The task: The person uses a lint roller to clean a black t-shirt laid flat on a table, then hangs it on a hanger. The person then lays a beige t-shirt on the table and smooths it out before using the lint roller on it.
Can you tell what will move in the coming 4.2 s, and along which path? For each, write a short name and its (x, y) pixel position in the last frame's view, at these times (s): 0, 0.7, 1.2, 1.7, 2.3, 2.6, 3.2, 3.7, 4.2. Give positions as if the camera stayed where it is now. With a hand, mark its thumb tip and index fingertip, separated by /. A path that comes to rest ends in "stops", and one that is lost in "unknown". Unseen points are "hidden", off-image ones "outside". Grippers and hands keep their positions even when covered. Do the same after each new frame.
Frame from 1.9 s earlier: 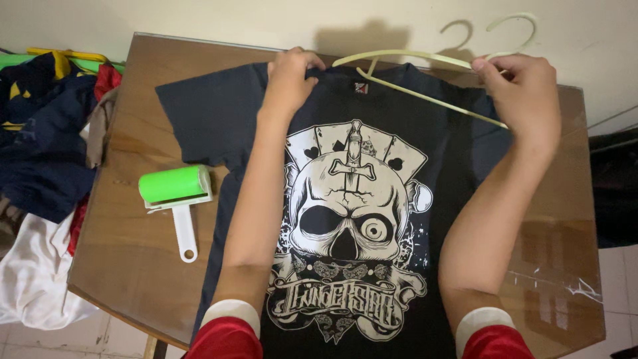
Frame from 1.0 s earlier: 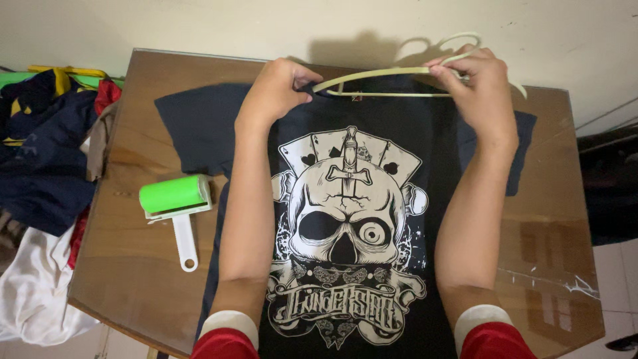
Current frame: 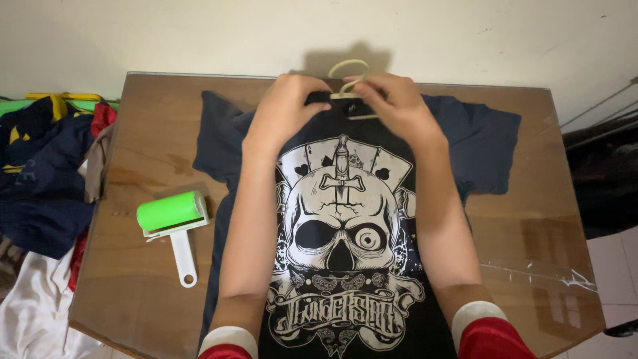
pale green plastic hanger: (344, 95) (314, 82) (318, 83) (310, 88) (306, 101) (315, 100) (336, 105) (368, 83) (368, 74)
left hand: (328, 106)/(328, 89) (312, 93)/(294, 85) (318, 88)/(301, 88) (317, 92)/(305, 85) (316, 108)/(301, 104) (325, 107)/(308, 104) (329, 119)/(326, 95) (274, 121)/(278, 111) (301, 102)/(300, 91)
right hand: (360, 91)/(353, 83) (416, 86)/(406, 85) (374, 109)/(377, 95) (374, 116)/(374, 96) (415, 92)/(410, 78) (411, 98)/(399, 76) (394, 108)/(390, 99) (425, 92)/(420, 84) (428, 84)/(426, 73)

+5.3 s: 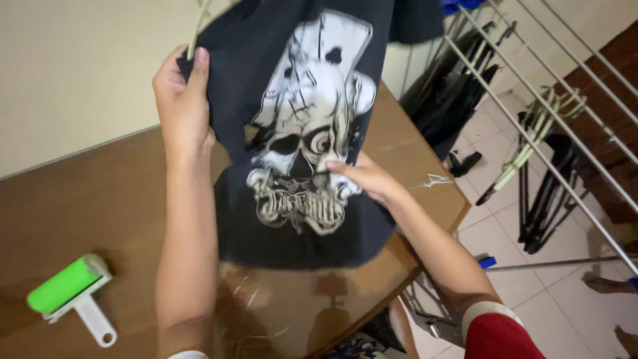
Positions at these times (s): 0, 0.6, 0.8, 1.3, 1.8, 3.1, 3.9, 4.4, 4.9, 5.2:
black skull-print t-shirt: (304, 135) (389, 164) (408, 177) (383, 198) (411, 207) (443, 190) (480, 126) (490, 110) (470, 106) (475, 100)
pale green plastic hanger: (201, 20) (388, 67) (422, 114) (463, 142) (497, 160) (498, 117) (510, 98) (515, 71) (493, 84) (503, 75)
left hand: (204, 51)/(209, 46) (341, 122)/(350, 104) (381, 165)/(388, 151) (449, 201)/(438, 165) (481, 253)/(472, 216) (486, 140)/(478, 133) (482, 134)/(484, 116) (477, 119)/(470, 110) (466, 134)/(454, 133) (465, 130)/(459, 121)
right hand: (330, 164)/(326, 158) (448, 146)/(468, 117) (428, 167)/(422, 146) (440, 159)/(437, 156) (481, 180)/(474, 171) (582, 85)/(579, 77) (532, 79)/(527, 77) (542, 46)/(540, 44) (508, 72)/(514, 59) (511, 88)/(513, 72)

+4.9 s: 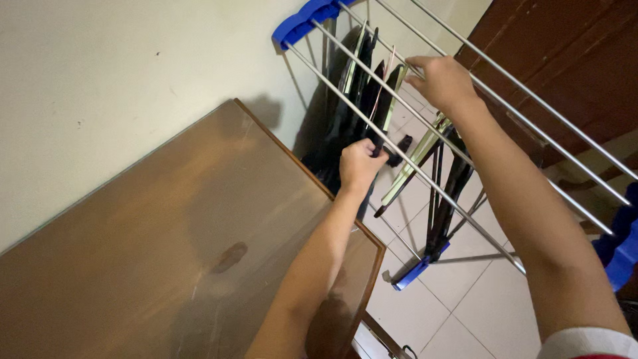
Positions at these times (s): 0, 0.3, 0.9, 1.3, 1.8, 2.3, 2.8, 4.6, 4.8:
left hand: (387, 153)/(376, 153) (384, 152)/(376, 141) (282, 244)/(256, 197) (175, 308)/(135, 268) outside outside outside outside outside
right hand: (406, 79)/(408, 63) (406, 110)/(405, 88) (331, 203)/(337, 166) (228, 252)/(220, 218) (147, 346)/(130, 317) outside outside unknown

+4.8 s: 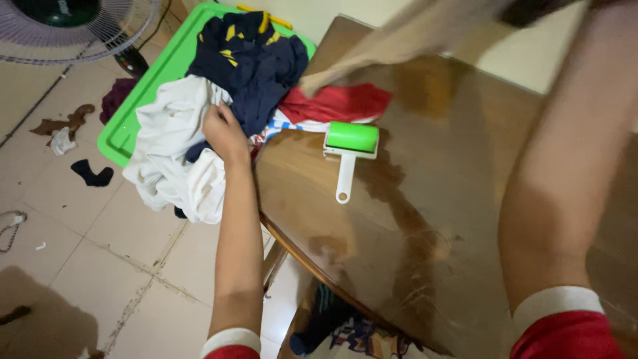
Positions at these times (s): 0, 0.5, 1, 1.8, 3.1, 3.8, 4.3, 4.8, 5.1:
beige cartoon-print t-shirt: hidden (635, 168) (588, 187) (541, 254) (512, 230) (494, 272) (492, 282) (487, 225) (480, 218)
red and white garment: (329, 106) (300, 67) (287, 59) stops
left hand: (221, 98)/(224, 112) (271, 84)/(269, 73) (505, 180)/(515, 141) (493, 233)/(499, 214) (462, 146)/(464, 113) (479, 169)/(500, 147) (479, 163)/(502, 137) (474, 120)/(478, 76) (496, 150)/(485, 103)

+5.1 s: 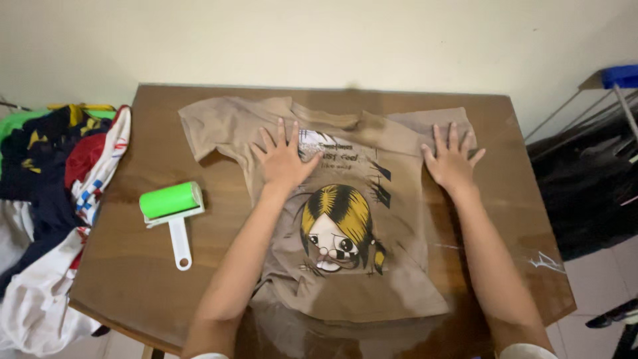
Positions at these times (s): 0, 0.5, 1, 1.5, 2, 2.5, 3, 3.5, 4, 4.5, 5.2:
beige cartoon-print t-shirt: (344, 214) (354, 195) (354, 189) (344, 186) (344, 191) (340, 261) (339, 248) (342, 246) (343, 246) (341, 247) (338, 245)
left hand: (321, 155)/(293, 122) (332, 143)/(304, 110) (332, 133)/(304, 102) (314, 211)/(309, 183) (251, 277)/(255, 265) outside (349, 177)/(351, 154) stops
right hand: (422, 147)/(436, 125) (442, 113)/(453, 97) (438, 131)/(444, 110) (408, 284)/(408, 237) (458, 260)/(448, 242) (439, 342)/(415, 320) (401, 163)/(403, 152) (402, 150)/(409, 145) (432, 161)/(448, 139) (459, 174)/(459, 167) (484, 159)/(487, 150)

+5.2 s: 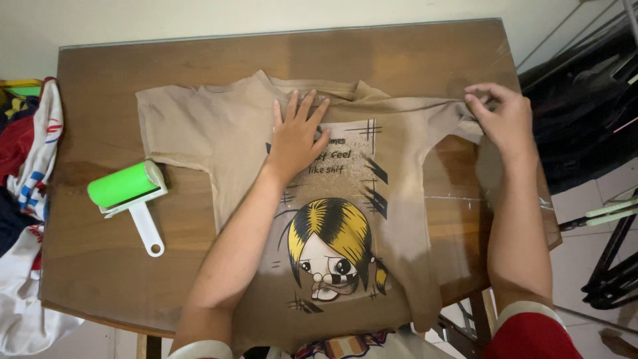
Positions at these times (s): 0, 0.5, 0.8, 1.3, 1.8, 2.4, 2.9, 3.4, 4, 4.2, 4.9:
left hand: (328, 132)/(326, 100) (374, 133)/(383, 108) (411, 132)/(424, 107) (411, 140)/(423, 123) (412, 136)/(413, 96) (417, 144)/(431, 116) (419, 142)/(439, 115) (411, 114)/(415, 84) (394, 111)/(382, 111) (390, 92)/(402, 73) (363, 72)/(354, 68)
right hand: (469, 98)/(472, 88) (466, 110)/(468, 105) (483, 81)/(482, 80) (443, 98)/(447, 95) (462, 114)/(463, 131) (484, 89)/(467, 95) (503, 84)/(487, 74) (501, 80)/(490, 72) (453, 105)/(454, 79) (468, 90)/(478, 60) (467, 93)/(471, 74)

